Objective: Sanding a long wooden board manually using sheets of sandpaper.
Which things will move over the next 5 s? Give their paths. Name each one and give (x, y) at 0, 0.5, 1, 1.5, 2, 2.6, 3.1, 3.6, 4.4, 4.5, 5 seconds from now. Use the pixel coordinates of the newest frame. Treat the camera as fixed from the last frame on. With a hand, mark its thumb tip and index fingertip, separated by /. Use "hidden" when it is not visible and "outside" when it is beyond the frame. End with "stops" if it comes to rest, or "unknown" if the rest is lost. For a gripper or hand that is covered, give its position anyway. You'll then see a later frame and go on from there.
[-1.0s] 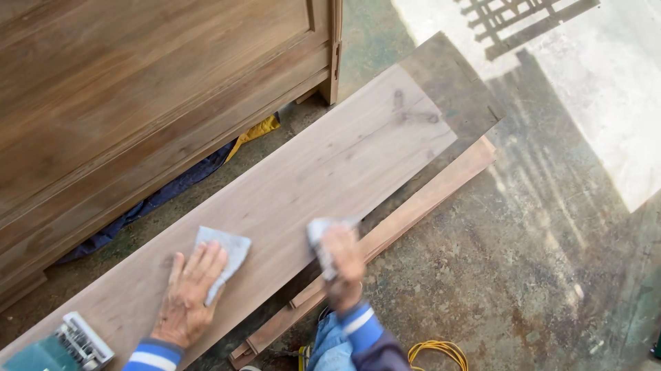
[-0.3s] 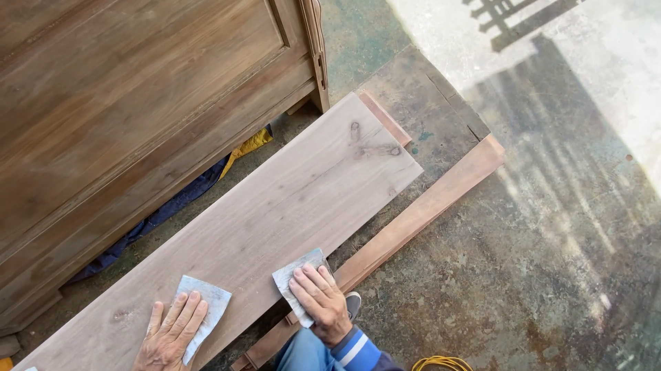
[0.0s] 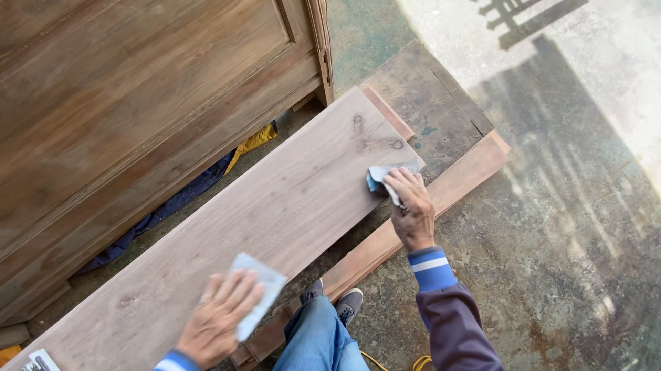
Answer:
pale grey sandpaper sheet: (255, 292) (314, 241) (313, 239) (311, 239) (297, 232) (220, 308) (214, 305) stops
blue-edged folded sandpaper: (390, 181) (349, 270) (410, 229) (392, 235) (340, 234) (345, 208) (387, 176) (331, 165) (328, 178) (242, 250) (259, 243)
left hand: (230, 314)/(258, 281) (301, 263)/(320, 233) (308, 259)/(322, 232) (302, 258)/(320, 233) (294, 254)/(306, 225) (211, 332)/(222, 304) (214, 330)/(218, 299) (215, 332)/(218, 300) (212, 334)/(213, 301) (210, 333)/(212, 300) (215, 336)/(215, 300)
right hand: (388, 189)/(384, 176) (336, 273)/(354, 256) (408, 215)/(420, 199) (392, 227)/(400, 212) (337, 247)/(337, 224) (343, 217)/(335, 204) (383, 190)/(379, 174) (327, 189)/(314, 172) (319, 188)/(313, 179) (254, 267)/(224, 255) (273, 255)/(248, 237)

